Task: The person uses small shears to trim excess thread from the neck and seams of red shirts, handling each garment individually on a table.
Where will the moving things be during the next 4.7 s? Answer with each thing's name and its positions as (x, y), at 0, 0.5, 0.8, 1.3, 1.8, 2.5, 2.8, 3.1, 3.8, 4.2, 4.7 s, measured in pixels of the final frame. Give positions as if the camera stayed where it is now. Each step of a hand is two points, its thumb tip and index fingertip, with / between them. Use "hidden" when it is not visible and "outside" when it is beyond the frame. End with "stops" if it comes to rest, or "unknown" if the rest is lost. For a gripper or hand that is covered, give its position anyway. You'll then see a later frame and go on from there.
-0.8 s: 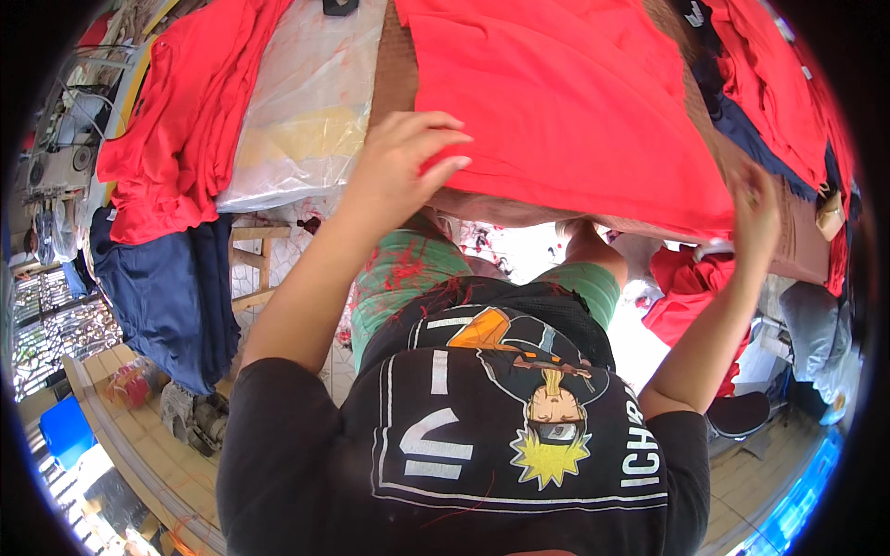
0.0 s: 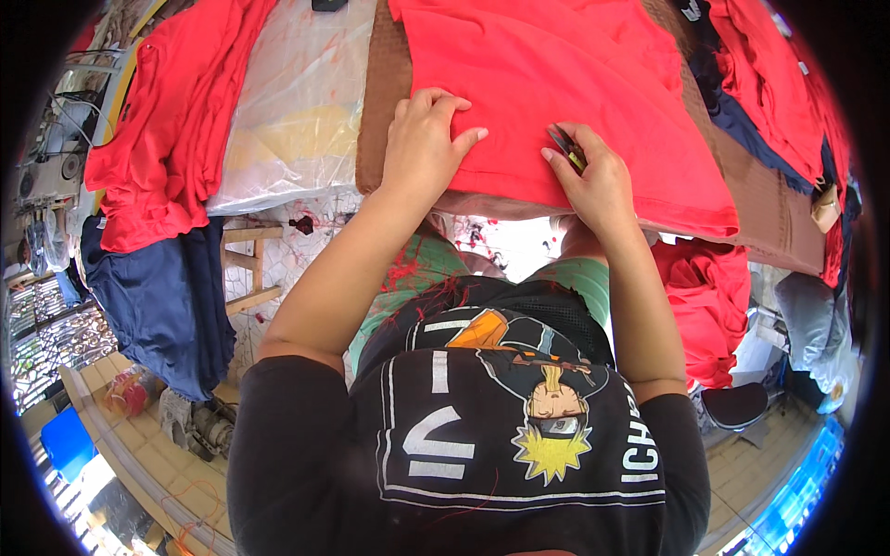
red t-shirt: (549, 97) (547, 99) (549, 100) (550, 101) (545, 100) (539, 106) (556, 100) (561, 70) (545, 99) (545, 99) (540, 106)
small thread shears: (567, 149) (524, 156) (479, 166) (478, 191) (484, 155) (556, 101) (552, 179) (674, 168) (693, 113) (504, 149) (502, 160)
left hand: (474, 126)/(461, 112) (458, 147)/(443, 138) (449, 155)/(443, 151) (460, 161)/(459, 163) (448, 147)/(454, 147) (214, 194)/(199, 145) (436, 175)/(442, 147) (380, 109)/(396, 85) (414, 101)/(407, 86) (465, 171)/(462, 149) (455, 145)/(449, 144)
right hand: (547, 151)/(561, 129) (501, 157)/(509, 141) (475, 172)/(483, 161) (462, 196)/(467, 179) (481, 163)/(487, 150) (543, 108)/(553, 87) (525, 177)/(543, 136) (652, 153)/(651, 133) (668, 109)/(686, 102) (500, 152)/(501, 138) (498, 166)/(497, 151)

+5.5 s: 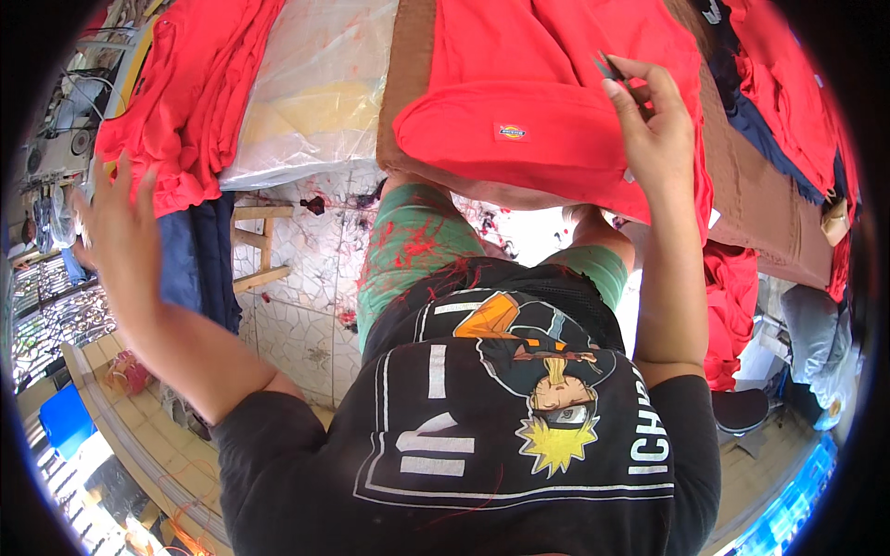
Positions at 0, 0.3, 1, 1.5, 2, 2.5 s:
red t-shirt: (556, 86) (588, 59) (482, 12) (493, 41) (476, 61) (464, 71)
small thread shears: (617, 78) (721, 118) (649, 42) (684, 112) (535, 162) (588, 143)
left hand: (158, 170)/(136, 145) (406, 76)/(396, 65) (486, 152)/(474, 111) (367, 136)/(374, 126) (510, 130)/(527, 124) (531, 128)/(531, 133)
right hand: (607, 83)/(615, 66) (714, 120)/(725, 105) (633, 35)/(646, 33) (663, 98)/(675, 107) (528, 164)/(543, 155) (570, 144)/(581, 132)

